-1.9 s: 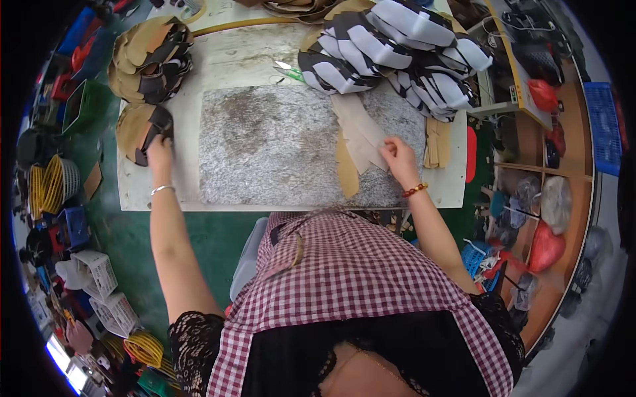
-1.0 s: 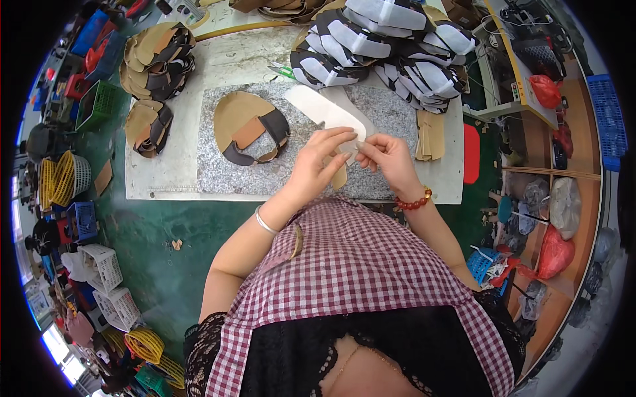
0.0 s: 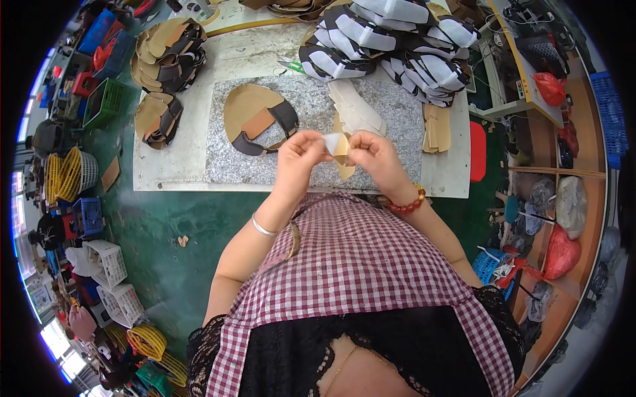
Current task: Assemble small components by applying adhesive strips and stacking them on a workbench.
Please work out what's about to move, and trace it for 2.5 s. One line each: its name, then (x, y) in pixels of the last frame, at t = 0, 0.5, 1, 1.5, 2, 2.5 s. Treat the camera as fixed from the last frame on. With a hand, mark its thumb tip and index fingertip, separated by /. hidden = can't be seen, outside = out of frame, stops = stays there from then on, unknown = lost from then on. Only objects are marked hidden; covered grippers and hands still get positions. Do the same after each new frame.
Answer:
tan and black shoe upper: (259, 118) (259, 118) (259, 118) (254, 109) (291, 120) (300, 137)
white adhesive strip: (331, 143) (284, 117) (372, 134) (383, 155) (362, 128) (334, 141)
tan backing paper: (342, 147) (387, 186) hidden hidden hidden hidden
left hand: (323, 142)/(327, 139) (238, 118)/(240, 118) (330, 176)/(333, 158) (260, 121)/(259, 118) (286, 124)/(296, 105) (282, 110)/(312, 107)
right hand: (348, 153)/(345, 153) (409, 191)/(415, 195) (370, 131)/(367, 123) (380, 144)/(382, 136) (359, 113)/(367, 109) (328, 125)/(338, 123)

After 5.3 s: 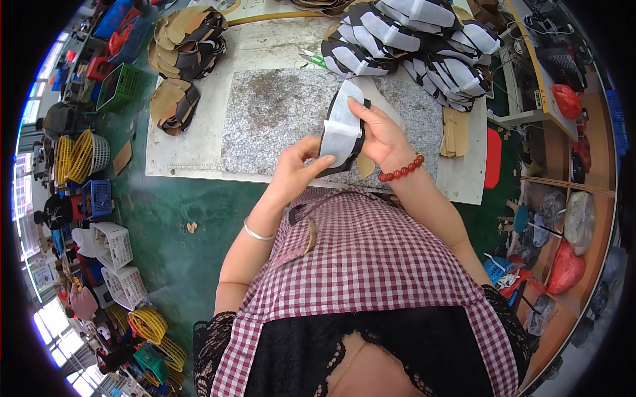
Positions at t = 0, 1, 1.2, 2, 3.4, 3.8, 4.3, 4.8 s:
tan and black shoe upper: (343, 132) (332, 137) (326, 137) (409, 7) (416, 14) stops
tan and black shoe upper: (174, 104) (174, 104) (174, 104) (174, 104) (288, 106) stops
white adhesive strip: (341, 127) (336, 147) (330, 143) (408, 8) (416, 13) stops
white adhesive strip: hidden hidden hidden hidden (388, 99) (387, 130) (377, 135) (380, 143)
left hand: (333, 155)/(332, 151) (325, 124)/(331, 122) (309, 109)/(320, 112) (211, 115)/(205, 112) (327, 133)/(325, 110) (384, 138)/(392, 125) (369, 139)/(373, 131) (369, 151)/(376, 145)
right hand: (353, 100)/(344, 98) (333, 140)/(334, 143) (334, 131)/(342, 133) outside (403, 124)/(406, 120) (389, 138)/(388, 135) (383, 137)/(374, 138) (388, 146)/(378, 146)

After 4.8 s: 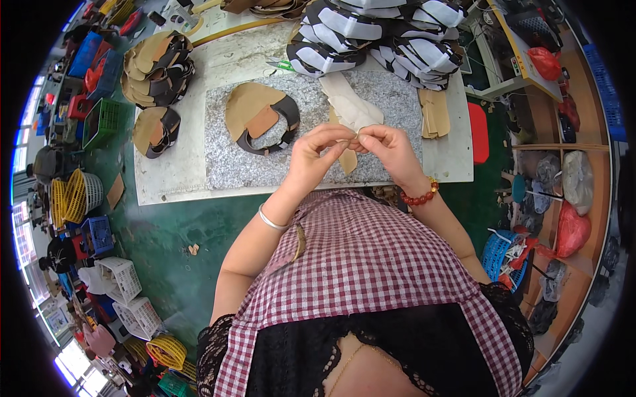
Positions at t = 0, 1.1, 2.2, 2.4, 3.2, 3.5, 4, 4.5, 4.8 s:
tan and black shoe upper: (262, 118) (262, 118) (262, 118) (262, 118) (270, 119) (289, 119) (286, 129) (294, 126) (291, 121)
white adhesive strip: (356, 137) (348, 138) (339, 123) (358, 122) (325, 136) (349, 114) (324, 137) (326, 143) (322, 143)
left hand: (346, 147)/(352, 140) (344, 151)/(347, 136) (321, 149)/(323, 141) (328, 180)/(334, 152) (266, 116)/(266, 103) (269, 117)/(276, 104) (253, 109)/(295, 108) (268, 115)/(296, 116) (289, 121)/(298, 116)
right hand: (365, 138)/(355, 140) (356, 142)/(349, 139) (383, 141)/(372, 149) (362, 113)/(359, 109) (324, 124)/(320, 117) (339, 100)/(340, 98) (315, 124)/(317, 123) (316, 134)/(320, 130) (314, 132)/(320, 130)

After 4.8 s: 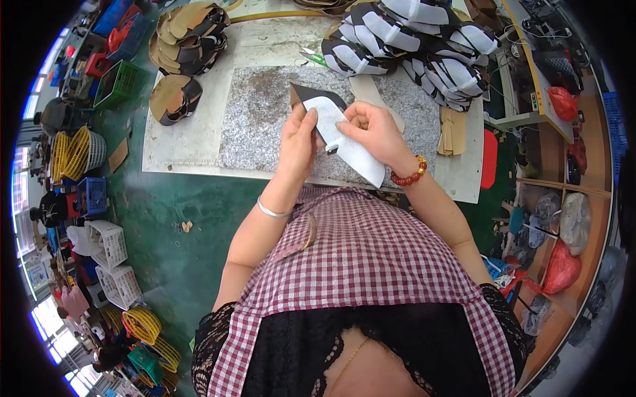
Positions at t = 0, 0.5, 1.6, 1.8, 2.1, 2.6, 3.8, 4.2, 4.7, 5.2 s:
tan and black shoe upper: (319, 112) (314, 107) (327, 130) (343, 133) (333, 133) (347, 72) (416, 12) stops
tan and black shoe upper: (176, 98) (176, 98) (176, 98) (176, 98) (176, 98) (176, 98) (175, 93) (264, 103) (266, 109) (266, 109)
white adhesive strip: (343, 140) (336, 126) (327, 127) (341, 125) (329, 126) (345, 65) (416, 10) stops
white adhesive strip: hidden hidden hidden hidden hidden hidden (380, 117) (385, 124) (348, 146) (373, 136)
left hand: (319, 111)/(327, 108) (320, 114)/(330, 124) (332, 123)/(331, 120) (330, 160)/(327, 156) (319, 120)/(323, 123) (347, 149)/(349, 142) (191, 69)/(192, 63) (316, 128)/(314, 106) (355, 140)/(354, 134) (369, 140)/(371, 137)
right hand: (341, 127)/(347, 126) (356, 119)/(372, 126) (351, 112)/(335, 122) (358, 106)/(347, 105) (346, 108)/(336, 108) (358, 38)/(352, 38) (391, 127)/(398, 116) (394, 140)/(400, 139) (385, 158)/(380, 161) (381, 144)/(371, 143)

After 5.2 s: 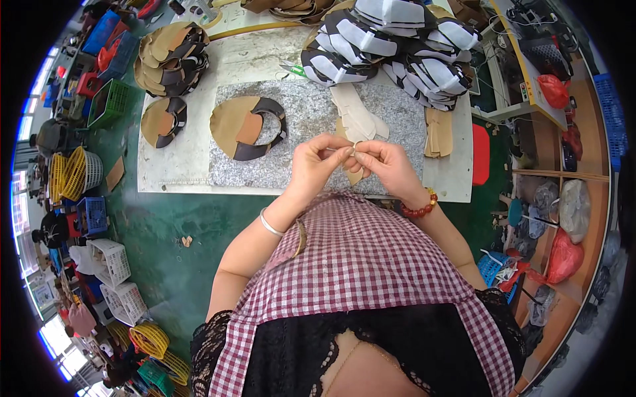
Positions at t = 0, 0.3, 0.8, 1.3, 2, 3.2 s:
tan and black shoe upper: (248, 127) (248, 127) (248, 127) (248, 127) (248, 127) (302, 120)
white adhesive strip: (354, 148) (351, 150) (347, 154) (338, 152) (318, 130) (348, 122)
left hand: (350, 152)/(351, 149) (348, 153)/(350, 151) (333, 150)/(338, 141) (332, 149)/(337, 148) (303, 145)/(307, 141) (299, 122)/(299, 108)
right hand: (361, 156)/(351, 155) (359, 158)/(349, 156) (358, 159)/(353, 155) (358, 158)/(356, 160) (392, 170)/(388, 173) (355, 120)/(360, 116)

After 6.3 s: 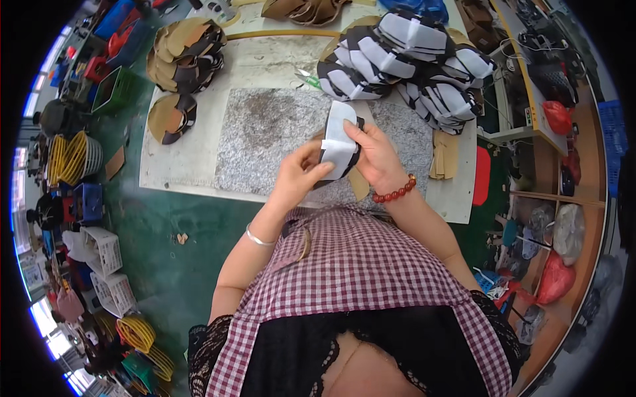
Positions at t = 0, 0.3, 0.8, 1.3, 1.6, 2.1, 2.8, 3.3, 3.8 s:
tan and black shoe upper: (337, 147) (336, 150) outside (425, 31) outside (409, 138) (408, 30) (409, 23) (409, 23)
tan and black shoe upper: (172, 118) (172, 118) (172, 118) (172, 118) (167, 121) (168, 127) (170, 132) (260, 111) (283, 133)
white adhesive strip: (338, 142) (333, 145) outside (448, 22) outside (431, 144) (411, 27) (410, 22) (410, 22)
left hand: (330, 159)/(330, 155) (327, 147)/(333, 147) (243, 136)/(242, 135) (197, 128)/(188, 120) (174, 126)/(170, 125) (180, 142)/(177, 140) (170, 132)/(167, 131) (264, 130)/(269, 122) (299, 164)/(300, 146)
right hand: (347, 125)/(337, 123) (338, 128)/(335, 128) outside outside outside (418, 97)/(411, 88) (422, 4)/(425, 3) (393, 127)/(397, 120) (372, 147)/(383, 138)

